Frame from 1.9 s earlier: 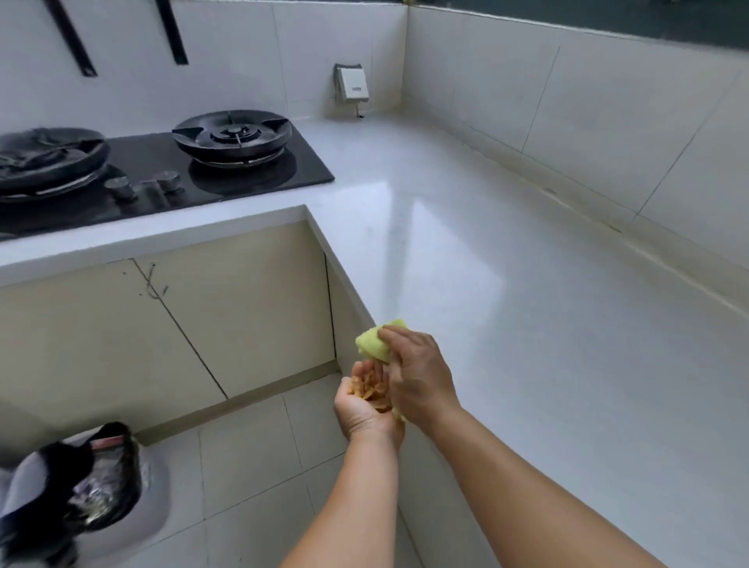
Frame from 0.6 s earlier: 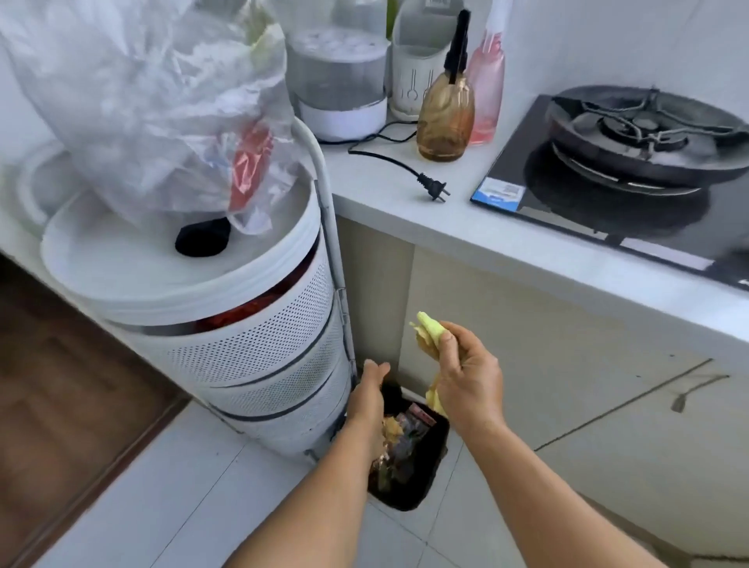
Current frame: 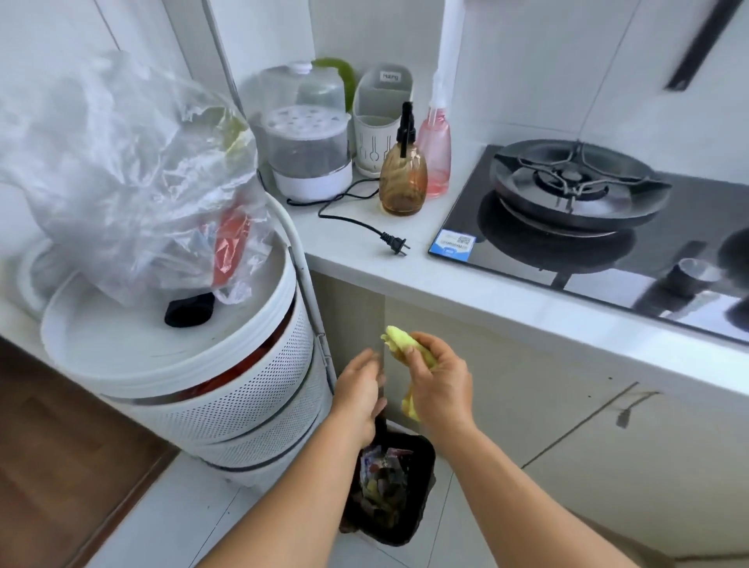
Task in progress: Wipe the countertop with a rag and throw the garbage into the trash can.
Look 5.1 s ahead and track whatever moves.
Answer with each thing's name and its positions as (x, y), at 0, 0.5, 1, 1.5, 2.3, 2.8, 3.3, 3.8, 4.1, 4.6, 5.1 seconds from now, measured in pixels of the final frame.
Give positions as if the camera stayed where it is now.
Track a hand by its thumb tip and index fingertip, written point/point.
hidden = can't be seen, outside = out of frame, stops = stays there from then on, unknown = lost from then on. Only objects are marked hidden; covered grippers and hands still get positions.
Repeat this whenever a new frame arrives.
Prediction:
yellow rag: (405, 349) outside hidden hidden hidden hidden hidden hidden hidden hidden hidden
left hand: (377, 357)/(378, 347) (641, 427)/(669, 443) unknown
right hand: (407, 345)/(403, 337) outside unknown

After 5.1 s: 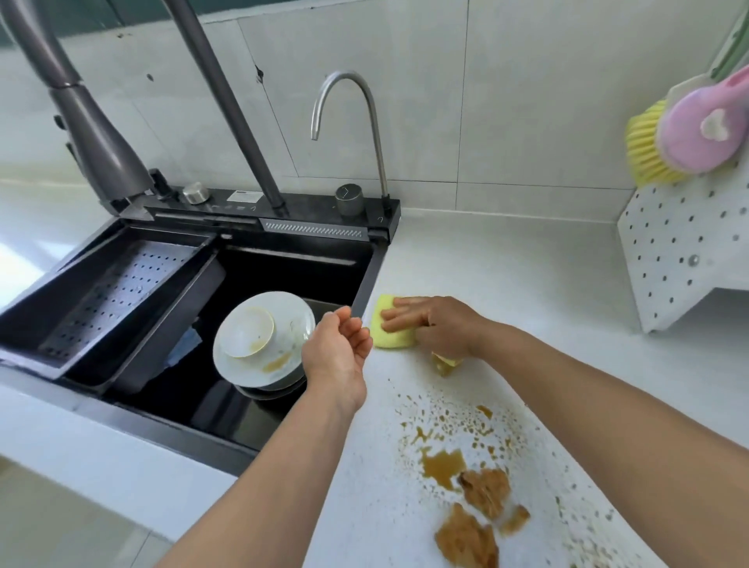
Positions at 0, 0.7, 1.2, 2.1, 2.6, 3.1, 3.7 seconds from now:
yellow rag: (396, 324) (601, 379) (673, 452) (484, 456) (528, 347) (429, 449) (501, 460)
pile of brown food scraps: (476, 518) (476, 518) (476, 518) (429, 509) (431, 510) (437, 509) (441, 499)
left hand: (338, 316)/(354, 309) (356, 393)/(374, 365) (367, 424)/(365, 377) (361, 415)/(362, 372) (361, 420)/(357, 368) (348, 416)/(354, 373) (300, 458)/(313, 413)
right hand: (420, 330)/(383, 325) (622, 405)/(612, 364) (725, 490)/(686, 419) (523, 495)/(511, 429) (530, 365)/(535, 327) (463, 443)/(412, 444) (507, 494)/(514, 450)

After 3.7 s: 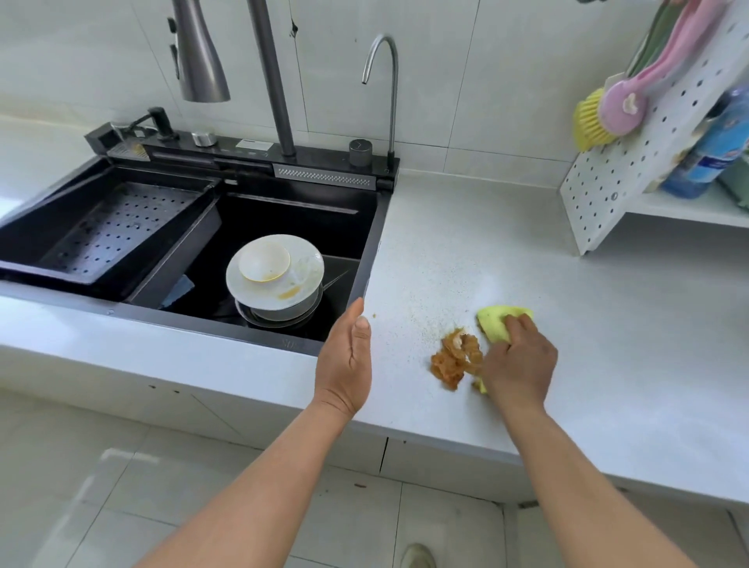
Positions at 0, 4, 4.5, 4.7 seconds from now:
yellow rag: (499, 326) (338, 294) (471, 303) (457, 316)
pile of brown food scraps: (455, 358) (295, 372) (290, 372) (278, 369)
left hand: (366, 313)/(363, 294) (278, 360)/(276, 337) (271, 359)/(275, 336) (259, 353)/(265, 331)
right hand: (506, 341)/(505, 322) (362, 262)/(340, 278) (475, 291)/(466, 284) (458, 328)/(460, 305)

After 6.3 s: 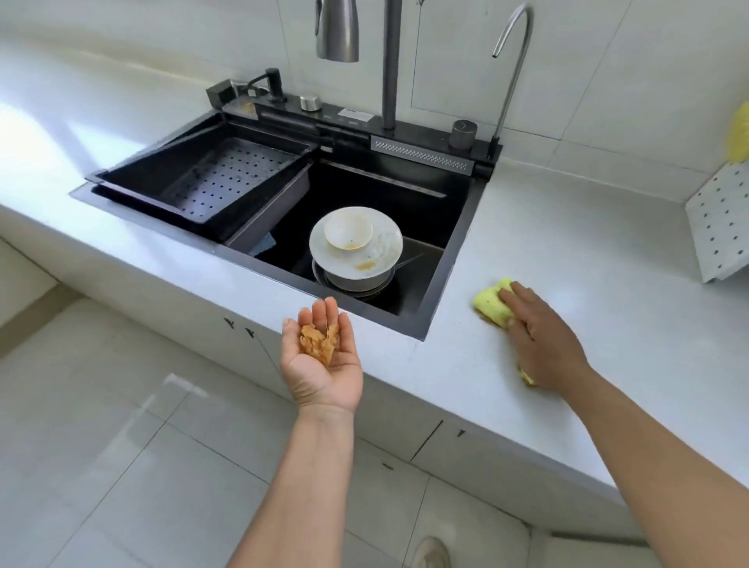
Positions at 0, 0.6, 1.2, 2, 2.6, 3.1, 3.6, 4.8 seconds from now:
yellow rag: (497, 307) (332, 311) (45, 353) outside outside outside outside outside
pile of brown food scraps: (318, 342) (300, 379) (158, 377) outside outside outside outside hidden
left hand: (295, 313)/(312, 311) (268, 370)/(274, 362) (109, 370)/(114, 338) outside outside outside outside outside
right hand: (513, 319)/(500, 289) (336, 322)/(340, 289) (74, 350)/(33, 335) outside outside outside outside outside

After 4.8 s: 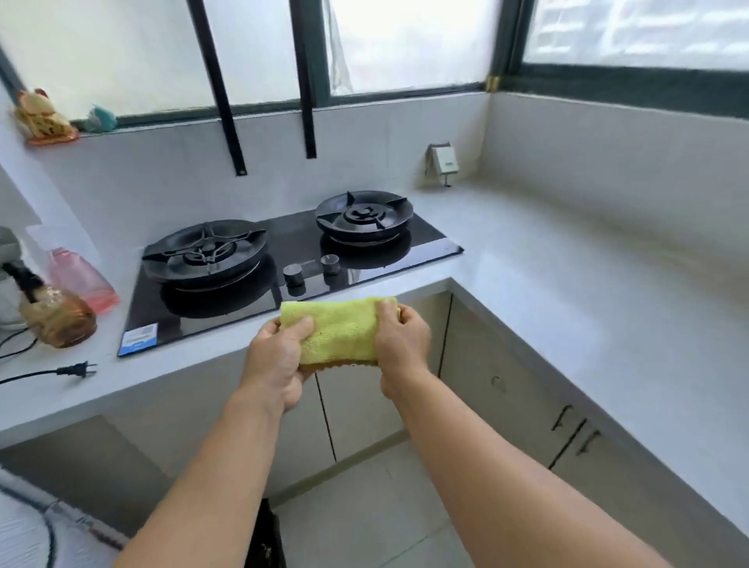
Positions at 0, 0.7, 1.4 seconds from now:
yellow rag: (338, 331) outside outside
left hand: (316, 324)/(308, 314) outside outside
right hand: (388, 299)/(374, 312) outside outside

